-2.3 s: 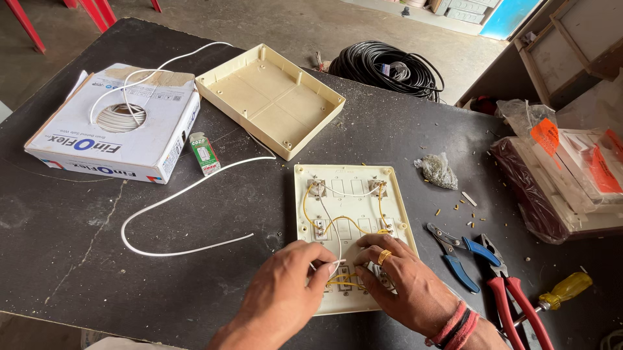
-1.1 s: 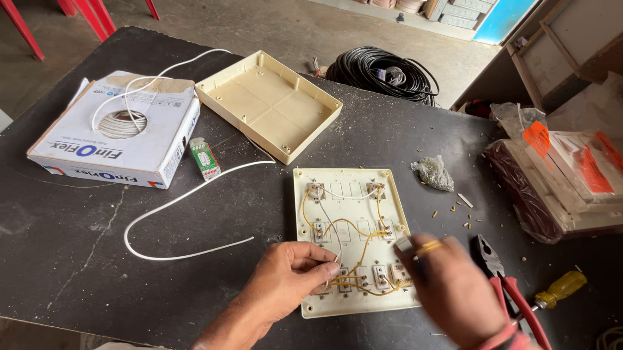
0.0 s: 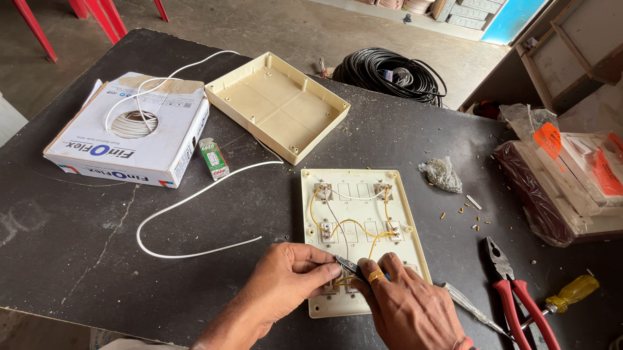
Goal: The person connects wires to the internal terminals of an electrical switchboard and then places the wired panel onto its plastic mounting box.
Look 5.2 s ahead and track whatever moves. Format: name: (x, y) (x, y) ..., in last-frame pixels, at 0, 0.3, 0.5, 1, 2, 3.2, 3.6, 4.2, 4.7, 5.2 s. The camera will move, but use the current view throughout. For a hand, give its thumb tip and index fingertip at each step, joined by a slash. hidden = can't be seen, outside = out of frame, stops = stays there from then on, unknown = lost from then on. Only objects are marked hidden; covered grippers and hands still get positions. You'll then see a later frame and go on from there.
blue-handled wire stripper: (358, 272) (362, 272) (361, 262) (363, 253) (469, 248) (455, 245) stops
red-handled pliers: (512, 289) (512, 289) (512, 289) (512, 289) hidden hidden (326, 239) (210, 189) (196, 187) (110, 170)
length of white wire: (138, 234) (138, 234) (138, 234) (138, 234) (138, 234) (146, 252) (105, 268) (104, 269) (101, 267) (109, 233)
left hand: (335, 269)/(336, 268) (337, 267)/(339, 267) (339, 260)/(338, 258) (344, 254)/(341, 250) (358, 277)/(349, 265) (193, 174)/(201, 181) (160, 166)/(171, 177) (158, 176)/(165, 186) (157, 176)/(161, 182) (142, 166)/(146, 175)
right hand: (356, 285)/(364, 258) (355, 277)/(367, 277) (358, 266)/(372, 267) (361, 261)/(374, 262) (455, 249)/(474, 245) (406, 236)/(425, 217) (294, 228)/(296, 210) (242, 212)/(246, 208) (228, 209)/(234, 223) (204, 199)/(169, 214)

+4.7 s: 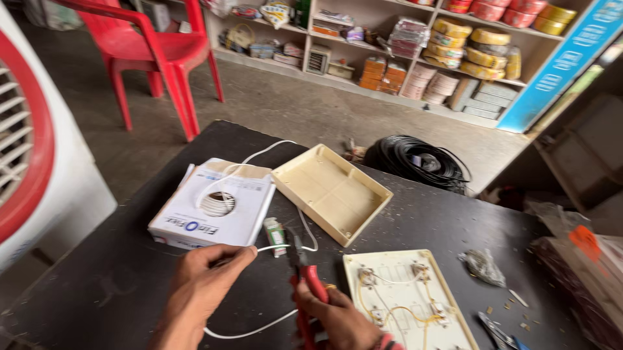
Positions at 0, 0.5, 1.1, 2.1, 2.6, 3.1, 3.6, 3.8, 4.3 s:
blue-handled wire stripper: (499, 334) (499, 334) (499, 334) (499, 334) (499, 334) outside outside outside (448, 349)
red-handled pliers: (306, 273) (298, 272) (328, 309) outside stops
length of white wire: (207, 331) (219, 302) (212, 309) outside outside outside outside outside outside
left hand: (253, 253)/(250, 257) (245, 245)/(244, 251) (228, 237)/(235, 245) (350, 279)/(359, 291) (359, 302)/(365, 315) (388, 324)/(391, 332) (409, 324)/(405, 337) (413, 326)/(421, 336) (419, 329)/(422, 334)
right hand: (303, 286)/(301, 298) (292, 278)/(265, 289) (321, 317)/(303, 318) outside outside outside/(535, 345) outside/(451, 348) outside/(434, 344) outside/(440, 328)

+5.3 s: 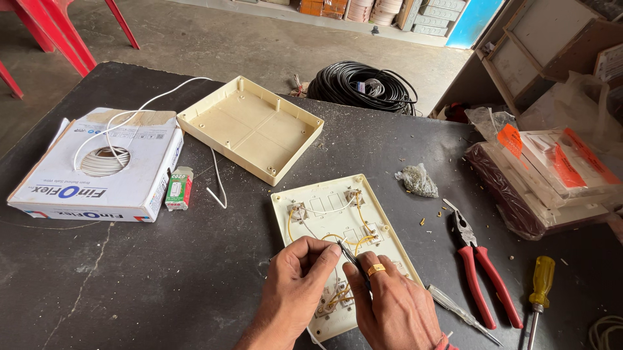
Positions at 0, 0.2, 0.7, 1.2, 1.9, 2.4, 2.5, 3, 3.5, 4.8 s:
blue-handled wire stripper: (357, 264) (360, 254) (469, 222) (357, 263) (364, 254) (435, 238) (437, 239) (430, 246) stops
length of white wire: (311, 333) (332, 341) (347, 337) (345, 333) (352, 329) (306, 271) (290, 270) (303, 281) (315, 291) (317, 293)
left hand: (334, 249)/(338, 260) (341, 245)/(345, 253) (342, 261)/(345, 268) (338, 253)/(343, 254) (341, 259)/(343, 257) (327, 268)/(324, 270) (317, 260)/(316, 266) (328, 273)/(323, 274) (334, 289)/(330, 290) (337, 297)/(332, 296)
right hand: (351, 272)/(362, 258) (354, 261)/(363, 255) (479, 192)/(456, 210) (349, 264)/(356, 247) (378, 263)/(379, 257) (424, 239)/(440, 243) (421, 241)/(440, 232) (354, 297)/(346, 286) (351, 296)/(346, 262) (349, 287)/(347, 298)

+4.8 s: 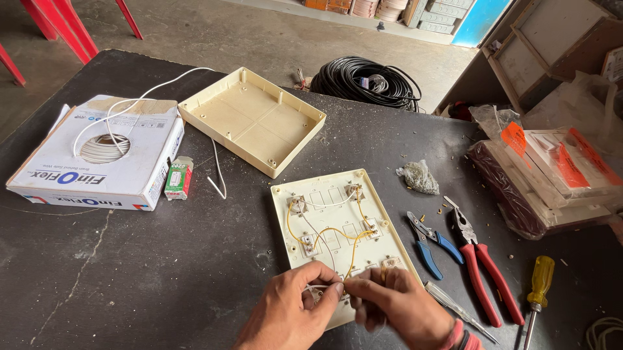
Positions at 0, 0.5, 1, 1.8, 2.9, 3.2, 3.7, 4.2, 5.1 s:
clear tester screwdriver: (458, 310) (458, 310) (458, 310) (458, 310) (458, 310) (458, 310) (458, 310) (458, 310) (389, 270)
length of white wire: (316, 287) (310, 282) (317, 285) (311, 279) (322, 278) (310, 276) (325, 278) (322, 274) hidden
left hand: (336, 291)/(331, 290) (331, 280)/(329, 286) (334, 292)/(330, 284) (332, 283)/(328, 284) (332, 285)/(327, 281) (325, 276)/(320, 276) (329, 278)/(324, 274) (325, 275)/(322, 270) (325, 281)/(325, 276)
right hand: (349, 282)/(346, 293) (349, 301)/(342, 282) (347, 292)/(347, 293) (349, 297)/(352, 282) (350, 281)/(346, 283) (351, 297)/(346, 262) (347, 305)/(338, 282) (347, 294)/(343, 271) (386, 273)/(386, 256)

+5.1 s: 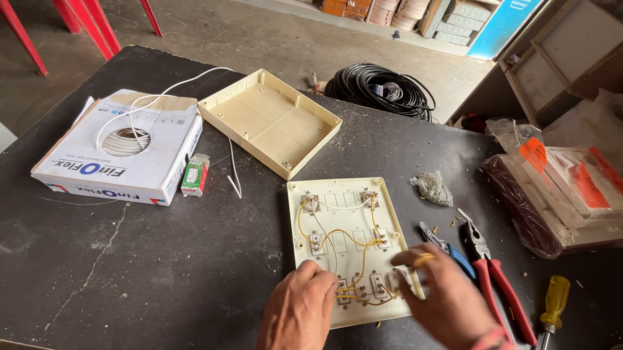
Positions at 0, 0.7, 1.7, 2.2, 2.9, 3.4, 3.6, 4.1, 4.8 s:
clear tester screwdriver: (399, 279) (406, 257) (353, 276) (346, 275) (344, 276) (349, 276) (348, 280) (346, 279) (348, 274)
left hand: (334, 286)/(334, 281) (324, 286)/(322, 288) (319, 287)/(321, 283) (328, 289)/(322, 288) (326, 287)/(326, 287) (329, 287)/(325, 290) stops
right hand: (395, 282)/(396, 265) (398, 275)/(404, 234) (358, 284)/(354, 251) (359, 287)/(352, 254) (363, 279)/(361, 253) (370, 286)/(362, 260) (368, 284)/(364, 256) (366, 288)/(357, 262) (368, 289)/(359, 261)

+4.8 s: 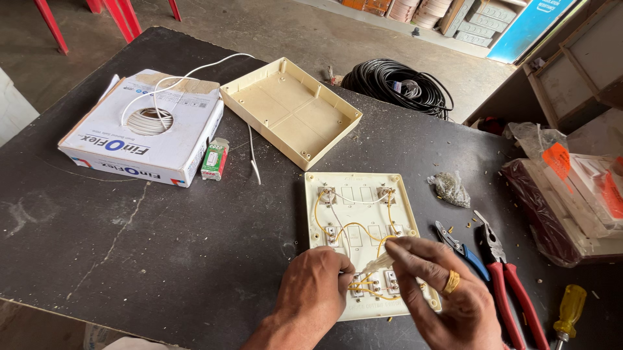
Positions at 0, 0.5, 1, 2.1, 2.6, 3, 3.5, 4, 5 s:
clear tester screwdriver: (376, 264) (377, 265) (440, 282) (430, 238) (385, 264) (384, 264) (374, 271) stops
right hand: (393, 281)/(387, 252) (409, 279)/(397, 250) (413, 280)/(433, 276) (439, 257)/(430, 228) (390, 276)/(390, 242) (390, 276)/(389, 244) (377, 277)/(376, 238) (375, 276)/(370, 236) (381, 275)/(374, 233)

